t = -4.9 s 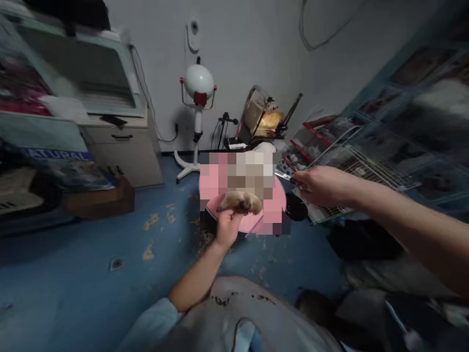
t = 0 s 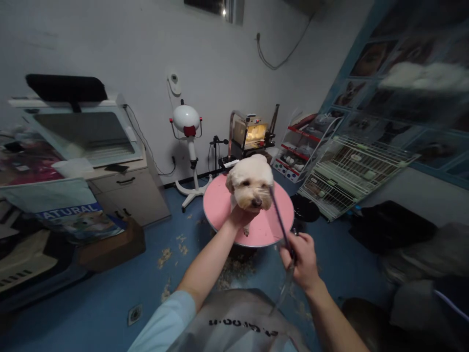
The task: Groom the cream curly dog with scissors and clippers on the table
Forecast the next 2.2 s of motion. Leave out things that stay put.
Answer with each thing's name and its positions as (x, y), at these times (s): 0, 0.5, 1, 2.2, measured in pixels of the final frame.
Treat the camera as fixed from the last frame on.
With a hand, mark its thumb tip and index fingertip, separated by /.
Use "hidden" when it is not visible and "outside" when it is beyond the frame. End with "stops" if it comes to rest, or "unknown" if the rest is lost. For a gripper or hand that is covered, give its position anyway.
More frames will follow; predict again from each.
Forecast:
steel grooming scissors: (286, 284) (282, 258) (268, 230) (263, 197)
purple grooming comb: (280, 219) (266, 202) (265, 227) (271, 215)
right hand: (283, 242)/(281, 231) (280, 227)/(276, 223) (263, 220)/(267, 232) (274, 208)/(265, 197)

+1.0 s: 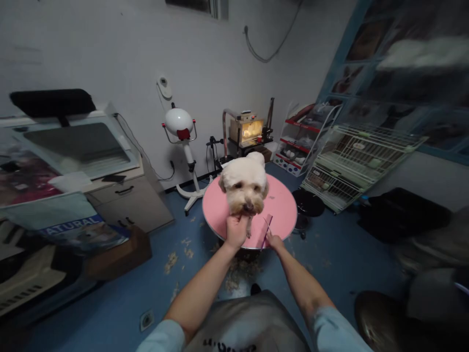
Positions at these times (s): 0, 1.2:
steel grooming scissors: (269, 233) (260, 199)
purple grooming comb: (265, 231) (268, 220)
right hand: (263, 223)/(268, 236) (272, 210)/(263, 200)

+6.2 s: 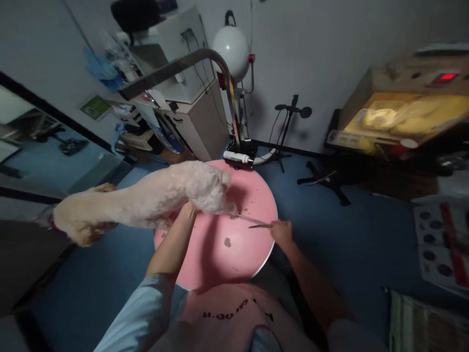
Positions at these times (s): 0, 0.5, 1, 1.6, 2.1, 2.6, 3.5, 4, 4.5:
cream curly dog: hidden hidden hidden (165, 199) (156, 199) (152, 197) (144, 195) stops
steel grooming scissors: (264, 226) (275, 208) (280, 218) (235, 182) (229, 194) (226, 186) (219, 170) (235, 199) (239, 226)
purple grooming comb: (254, 220) (265, 203) (267, 216) (216, 188) (214, 207) (229, 205) (251, 203) stops
right hand: (272, 229)/(269, 232) (278, 208)/(274, 212) (286, 204)/(283, 210) (233, 180)/(231, 184) (229, 194)/(232, 197) unknown

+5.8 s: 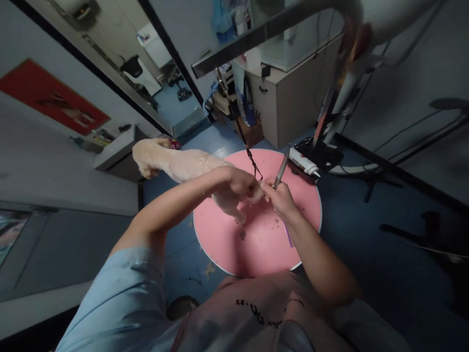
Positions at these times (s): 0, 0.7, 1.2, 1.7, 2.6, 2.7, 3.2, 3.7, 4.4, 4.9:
cream curly dog: (196, 168) (201, 175) (211, 178) (212, 179) (208, 177) (209, 177) (203, 174) (201, 175) (195, 171) (192, 171)
steel grooming scissors: (280, 173) (243, 212) (235, 201) (235, 208) (237, 200) (236, 200) (232, 198) (254, 205) (282, 199) (257, 185)
left hand: (254, 188)/(251, 186) (244, 173)/(243, 174) (241, 174)/(238, 176) (237, 172)/(236, 172) (236, 172)/(235, 172) (236, 173)/(235, 172) (236, 172)/(237, 173) (247, 186)/(246, 190) (242, 193)/(248, 204) (238, 202)/(242, 194)
right hand: (260, 182)/(264, 190) (231, 221)/(233, 224) (239, 216)/(236, 208) (242, 222)/(237, 214) (239, 209)/(242, 202) (240, 209)/(241, 202) (234, 215)/(231, 204) (237, 211)/(236, 206) (258, 200)/(254, 211) (244, 199)/(247, 209)

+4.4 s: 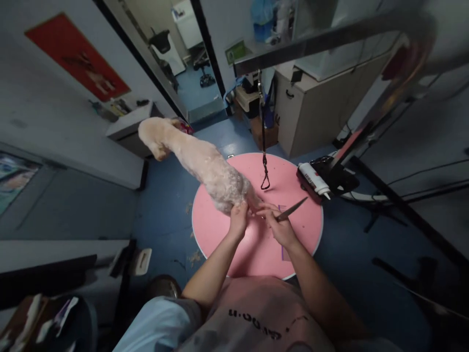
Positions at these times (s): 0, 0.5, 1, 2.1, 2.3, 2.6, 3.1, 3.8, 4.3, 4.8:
steel grooming scissors: (287, 212) (264, 192) (273, 218) (243, 226) (240, 227) (243, 224) (249, 229) (282, 230) hidden hidden
purple grooming comb: (284, 238) (284, 238) (284, 238) (284, 238) (284, 238) (284, 238) (284, 238) (284, 238) (284, 203) (245, 194)
left hand: (247, 197)/(250, 208) (241, 205)/(247, 198) (254, 206)/(250, 208) (255, 201)/(254, 206) (253, 198)/(253, 205) (254, 199)/(252, 206) (255, 200)/(251, 206) (243, 204)/(239, 198) (243, 204)/(241, 199) (242, 201)/(243, 195)
right hand: (262, 208)/(256, 217) (249, 204)/(248, 213) (260, 219)/(261, 227) (242, 233)/(240, 226) (238, 233)/(239, 223) (241, 232)/(239, 224) (251, 233)/(247, 226) (284, 241)/(292, 239) (289, 222)/(287, 219) (259, 198)/(256, 197)

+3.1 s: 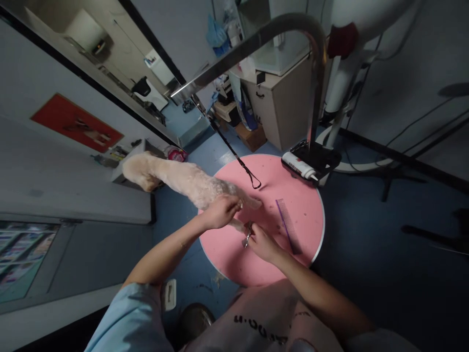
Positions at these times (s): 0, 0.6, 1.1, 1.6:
steel grooming scissors: (248, 233) (287, 225) hidden hidden
purple grooming comb: (287, 226) (287, 226) (276, 197) (235, 199)
left hand: (238, 203)/(238, 209) (234, 210)/(230, 205) (234, 210)/(232, 205) (232, 207)/(232, 201)
right hand: (252, 236)/(246, 230) (291, 235)/(299, 232) (284, 215)/(282, 212) (246, 200)/(245, 200)

